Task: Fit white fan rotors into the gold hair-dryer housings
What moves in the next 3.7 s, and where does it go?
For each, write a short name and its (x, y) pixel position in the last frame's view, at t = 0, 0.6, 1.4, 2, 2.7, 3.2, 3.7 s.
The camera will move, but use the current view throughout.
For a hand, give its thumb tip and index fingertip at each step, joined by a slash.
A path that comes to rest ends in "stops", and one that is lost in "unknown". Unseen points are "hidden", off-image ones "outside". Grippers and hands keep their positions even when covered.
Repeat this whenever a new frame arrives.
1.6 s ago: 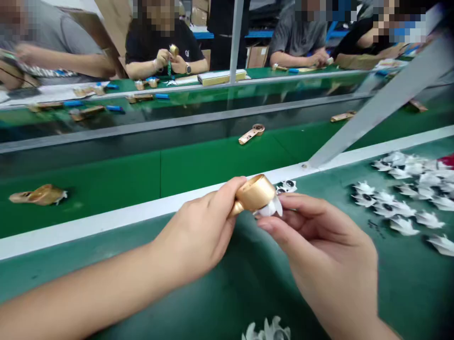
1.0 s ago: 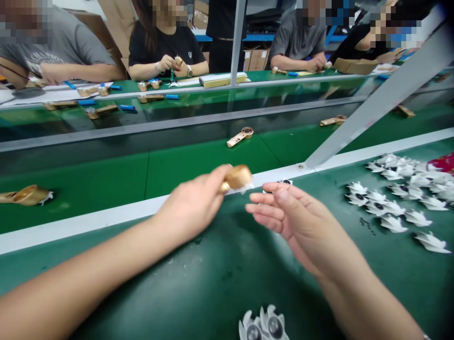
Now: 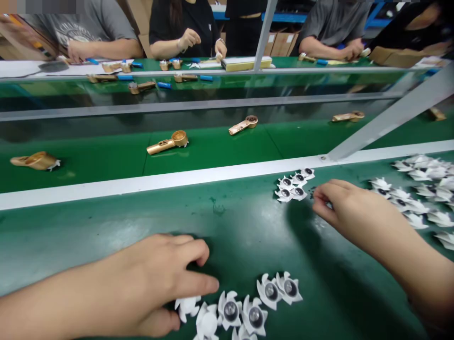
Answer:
gold hair-dryer housing: (243, 125) (243, 125) (243, 125) (212, 130) (236, 180) (237, 176) (235, 166)
white fan rotor: (187, 305) (226, 205) (216, 194) (164, 137) (170, 163) (175, 161) (200, 148)
left hand: (181, 310)/(205, 297) (230, 222)/(230, 195) (222, 211)/(214, 193) (162, 135)/(164, 131) (180, 191)/(172, 149) (184, 179)/(184, 153) (190, 186)/(187, 131)
right hand: (317, 200)/(321, 206) (243, 213)/(240, 215) (240, 223)/(219, 207) (204, 128)/(203, 118) (192, 193)/(187, 146) (199, 179)/(192, 145) (198, 160)/(207, 142)

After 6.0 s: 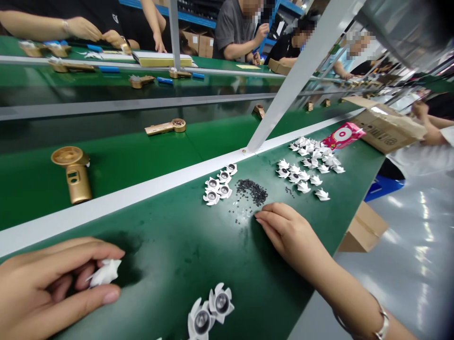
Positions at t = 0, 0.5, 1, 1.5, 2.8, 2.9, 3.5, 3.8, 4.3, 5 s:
gold hair-dryer housing: (166, 127) (166, 127) (166, 127) (166, 127) (96, 211) (100, 210) (127, 194) (131, 199) (166, 158) (126, 164)
white fan rotor: hidden (126, 279) (98, 289) (82, 212) (43, 216) (44, 216) (27, 206) (7, 214) hidden hidden
right hand: (261, 218)/(254, 217) (209, 228)/(205, 241) (95, 291)/(64, 316) (109, 165)/(105, 146) unknown

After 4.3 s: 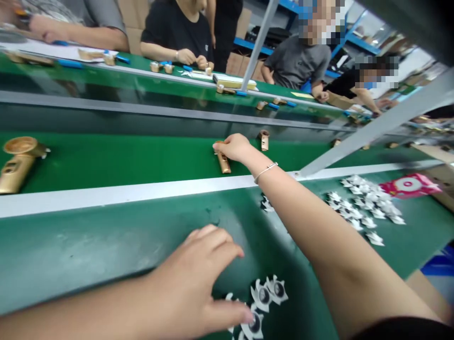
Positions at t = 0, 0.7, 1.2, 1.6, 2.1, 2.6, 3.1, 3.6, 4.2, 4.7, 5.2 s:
gold hair-dryer housing: (223, 160) (191, 157) stops
gold hair-dryer housing: (264, 140) (264, 140) (264, 140) (264, 140) (264, 140) (264, 140) (248, 145) (279, 182) (281, 187) (281, 188) (276, 191)
white fan rotor: hidden (228, 250) (225, 245) (218, 239) (218, 223) (335, 167) (351, 170) (316, 187) (312, 189) (304, 192) (298, 194)
left hand: (250, 310)/(244, 260) (226, 266)/(229, 242) (222, 259)/(226, 246) (235, 267)/(221, 243) (233, 245)/(223, 226) (259, 146)/(253, 155) (249, 155)/(242, 161) (270, 197)/(266, 202) (260, 205)/(261, 205) (261, 207)/(260, 208) (252, 213)/(254, 212)
right hand: (217, 143)/(226, 146) (301, 242)/(291, 237) (283, 230)/(281, 236) (236, 241)/(234, 248) (236, 243)/(223, 228) (294, 184)/(299, 170) (304, 185)/(305, 173) (286, 206)/(303, 194) (287, 212)/(302, 197) (282, 213)/(292, 200) (277, 215)/(286, 197)

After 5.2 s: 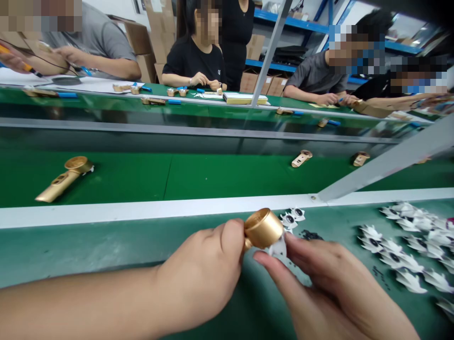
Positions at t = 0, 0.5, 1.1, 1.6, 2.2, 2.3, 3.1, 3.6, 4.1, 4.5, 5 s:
gold hair-dryer housing: (260, 230) (241, 191) (93, 150) stops
gold hair-dryer housing: (302, 158) (302, 158) (302, 158) (302, 158) (302, 158) (302, 158) (302, 158) (249, 151) (258, 192) (256, 195) (255, 201)
white fan rotor: (276, 246) (252, 196) (127, 157) stops
white fan rotor: outside outside outside (243, 287) (254, 267) (251, 265) (233, 199) (301, 189) (280, 202) (273, 205) (271, 212)
left hand: (237, 252)/(240, 251) (227, 201)/(222, 189) outside/(263, 305) (248, 322)/(253, 280) (264, 303)/(260, 272) (264, 303)/(259, 269) (245, 209)/(229, 207) (254, 153)/(250, 145) (245, 208)/(241, 214) (240, 211)/(240, 212) (239, 219)/(238, 223)
right hand: (267, 262)/(277, 240) (280, 237)/(292, 210) (312, 287)/(301, 285) (306, 281)/(301, 284) (267, 279)/(260, 280) (268, 276)/(259, 276) (239, 224)/(234, 209) (297, 192)/(297, 180) (277, 214)/(287, 199) (273, 222)/(282, 207) (265, 229)/(282, 217)

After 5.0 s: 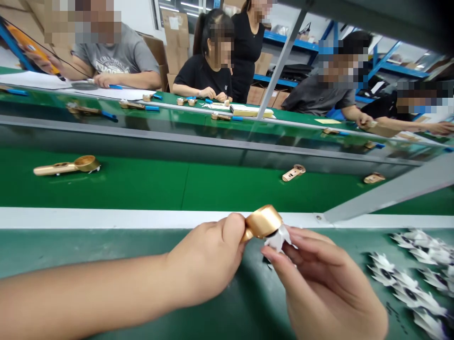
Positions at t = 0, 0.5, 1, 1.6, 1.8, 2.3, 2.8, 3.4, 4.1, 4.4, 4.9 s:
gold hair-dryer housing: (260, 223) (254, 222) (253, 229) (213, 182) (82, 191) stops
gold hair-dryer housing: (294, 173) (294, 173) (294, 173) (294, 173) (294, 173) (294, 173) (294, 173) (294, 173) (241, 208) (243, 242) (247, 243)
white fan rotor: (277, 238) (267, 232) (264, 236) (210, 210) (193, 201) (150, 181) stops
white fan rotor: outside outside outside outside outside (240, 325) (236, 316) (258, 273) (266, 245) (260, 256) (260, 259)
left hand: (241, 238)/(240, 242) (229, 238)/(235, 242) (235, 243)/(238, 245) (213, 189)/(209, 180) (230, 240)/(226, 212) outside/(247, 328) outside/(231, 318) (256, 253)/(265, 254) (238, 219)/(232, 205) (232, 253)/(235, 250) (223, 250)/(238, 230)
right hand: (270, 253)/(289, 244) (264, 239)/(273, 231) (262, 245)/(267, 237) (319, 286)/(313, 283) (315, 319)/(304, 311) (303, 298)/(303, 310) (250, 317)/(243, 329) (249, 265)/(249, 239) (259, 253)/(270, 238) (252, 269)/(266, 252) (246, 268)/(271, 256)

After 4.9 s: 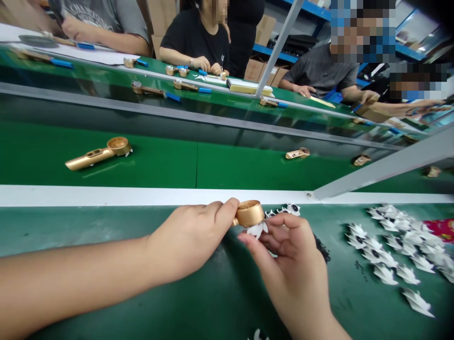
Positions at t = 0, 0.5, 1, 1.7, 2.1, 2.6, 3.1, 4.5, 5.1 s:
gold hair-dryer housing: (247, 213) (251, 221) (109, 169) stops
gold hair-dryer housing: (297, 153) (297, 153) (297, 153) (297, 153) (297, 153) (297, 153) (297, 153) (257, 206) (263, 213)
white fan rotor: (257, 229) (253, 228) (221, 201) (185, 170) stops
white fan rotor: hidden hidden hidden (225, 270) (223, 263) (223, 265) (224, 260) (263, 217) (262, 220)
left hand: (221, 223)/(236, 205) (228, 226)/(238, 211) (224, 234)/(221, 201) (231, 293)/(237, 257) (225, 272)/(242, 242) (224, 273)/(236, 246) (221, 288)/(237, 224) (234, 214)/(242, 199) (224, 217)/(241, 197)
right hand: (244, 237)/(267, 226) (264, 222)/(260, 214) (300, 269)/(292, 261) (257, 272)/(253, 281) (234, 266)/(230, 272) (232, 267)/(228, 273) (234, 281)/(231, 249) (251, 225)/(248, 211) (249, 225)/(264, 191)

